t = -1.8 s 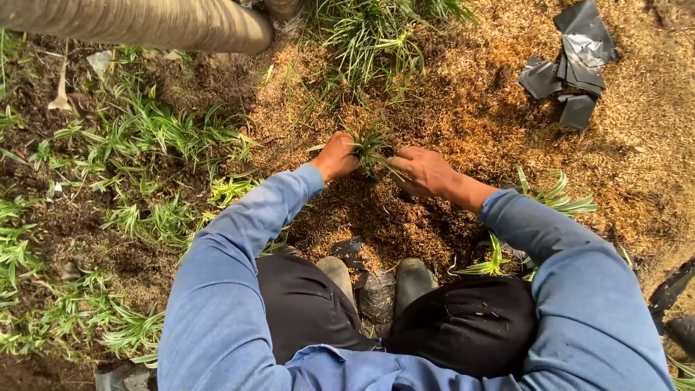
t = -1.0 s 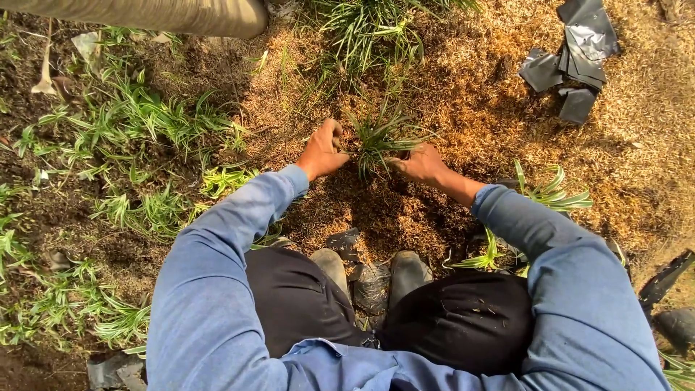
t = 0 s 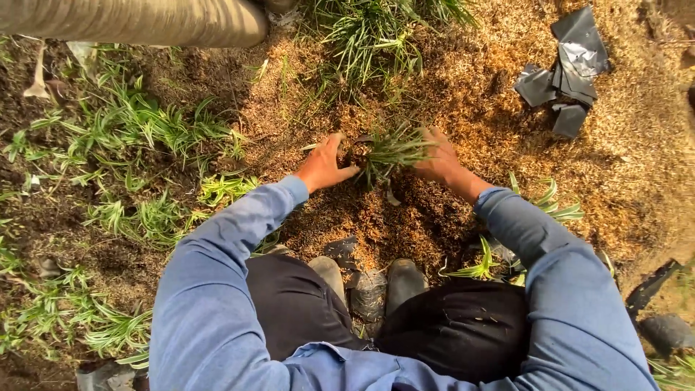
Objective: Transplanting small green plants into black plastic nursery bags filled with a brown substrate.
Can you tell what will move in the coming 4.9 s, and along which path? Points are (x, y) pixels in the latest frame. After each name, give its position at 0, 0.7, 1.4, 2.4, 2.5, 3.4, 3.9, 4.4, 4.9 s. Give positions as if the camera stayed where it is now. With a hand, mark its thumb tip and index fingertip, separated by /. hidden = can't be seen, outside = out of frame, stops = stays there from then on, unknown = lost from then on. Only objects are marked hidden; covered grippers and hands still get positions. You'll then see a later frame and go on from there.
small green plant in black nursery bag: (378, 154) (294, 115) (349, 140) (391, 155) (392, 155) (360, 150) (359, 145) (366, 149) (369, 165)
left hand: (355, 168)/(343, 140) (270, 113)/(269, 97) (333, 124)/(340, 124) (367, 164)/(387, 117) (369, 162)/(383, 108) (360, 154)/(358, 155) (356, 156)/(359, 150) (362, 154)/(365, 155) (354, 169)/(346, 150)
right hand: (414, 165)/(414, 131) (378, 160)/(367, 138) (436, 146)/(443, 117) (453, 157)/(448, 141) (450, 154)/(449, 139) (402, 159)/(388, 145) (382, 164)/(368, 138) (386, 158)/(388, 149) (420, 152)/(420, 125)

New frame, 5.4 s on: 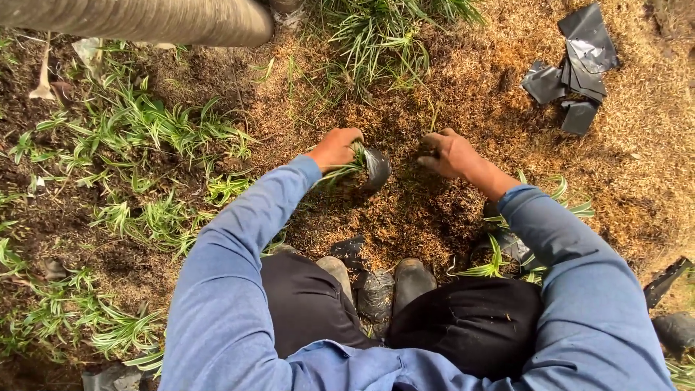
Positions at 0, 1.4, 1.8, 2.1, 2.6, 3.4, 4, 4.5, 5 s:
small green plant in black nursery bag: (365, 166) (376, 176) (371, 176) (370, 180) (370, 185) (375, 186) (382, 180) (381, 176) (373, 181)
left hand: (346, 151)/(362, 144) (377, 185)/(387, 189) (377, 189)/(371, 194) (378, 192)/(375, 196) (377, 193)/(373, 197) (380, 194)/(375, 197) (375, 190)/(382, 192) (367, 189)/(370, 187) (364, 187)/(377, 189)
right hand: (422, 160)/(424, 143) (439, 173)/(429, 160) (429, 155)/(425, 145) (395, 163)/(386, 152) (383, 173)/(368, 170) (366, 160)/(372, 157) (394, 186)/(390, 167) (406, 160)/(416, 155) (412, 178)/(403, 171)

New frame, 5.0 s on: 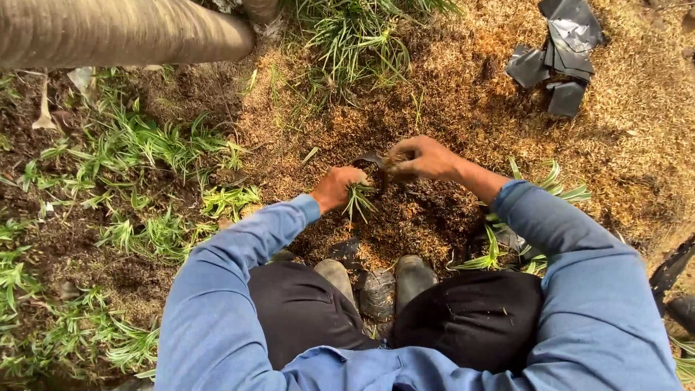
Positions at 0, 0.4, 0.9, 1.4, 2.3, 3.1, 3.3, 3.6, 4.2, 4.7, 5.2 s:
small green plant in black nursery bag: (365, 178) (368, 182) (373, 184) (374, 181) (366, 188) (378, 159) (366, 174) (369, 177) (375, 168) (378, 165) (373, 160)
left hand: (356, 185)/(369, 186) (371, 194)/(360, 194) (373, 185)/(371, 191) (366, 187)/(371, 190) (347, 182)/(360, 138) (367, 151)/(371, 156) (356, 148)/(358, 144) (353, 167)/(358, 167) (374, 161)/(374, 142) (357, 170)/(367, 147) (357, 137)/(363, 139)
right hand: (397, 171)/(387, 165) (381, 174)/(367, 172) (379, 161)/(378, 165) (362, 160)/(366, 158) (396, 181)/(390, 174) (381, 201)/(370, 181) (382, 202)/(369, 186) (382, 174)/(395, 176) (391, 158)/(375, 142) (400, 164)/(391, 149) (395, 164)/(388, 149)

